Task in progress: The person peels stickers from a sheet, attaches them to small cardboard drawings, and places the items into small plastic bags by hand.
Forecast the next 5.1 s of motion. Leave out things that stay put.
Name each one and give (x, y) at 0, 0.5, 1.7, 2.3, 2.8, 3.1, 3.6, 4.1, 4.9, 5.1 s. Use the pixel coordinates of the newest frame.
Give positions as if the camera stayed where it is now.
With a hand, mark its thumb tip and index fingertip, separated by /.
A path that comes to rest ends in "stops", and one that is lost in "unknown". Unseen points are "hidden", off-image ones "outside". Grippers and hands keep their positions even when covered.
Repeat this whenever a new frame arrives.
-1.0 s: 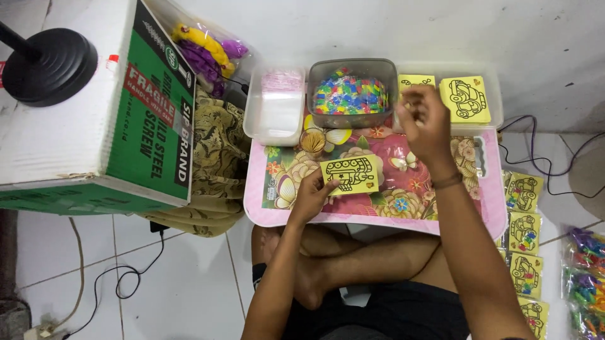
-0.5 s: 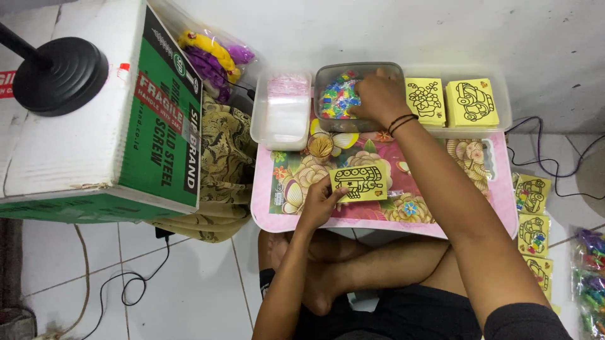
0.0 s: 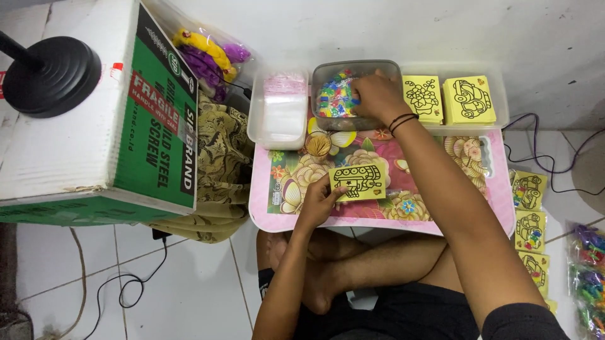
thin wooden stick: hidden hidden hidden hidden hidden (356, 130) (418, 179) (396, 191) (374, 186) (372, 187)
right hand: (357, 105)/(361, 102) (361, 102)/(362, 96) (323, 130)/(322, 132) (325, 138)/(323, 137) (326, 136)/(325, 135) (368, 129)/(369, 126) (428, 184)/(427, 176) (404, 190)/(407, 185) (371, 198)/(373, 187) (373, 197)/(374, 186)

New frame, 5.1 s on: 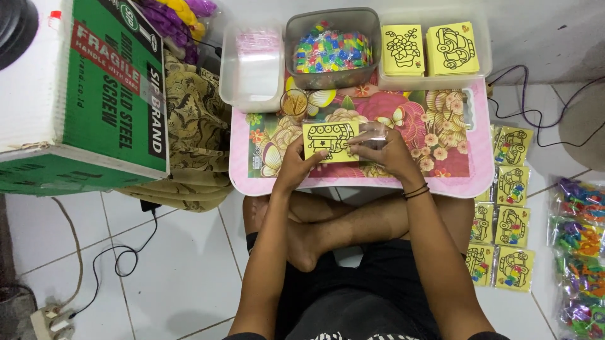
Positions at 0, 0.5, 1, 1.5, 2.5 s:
thin wooden stick: (350, 143) (359, 143) (349, 148) (366, 138) (369, 137)
right hand: (351, 153)/(352, 141) (362, 147)/(357, 146) (362, 146)/(346, 147) (378, 139)/(368, 142) (382, 136)/(375, 138)

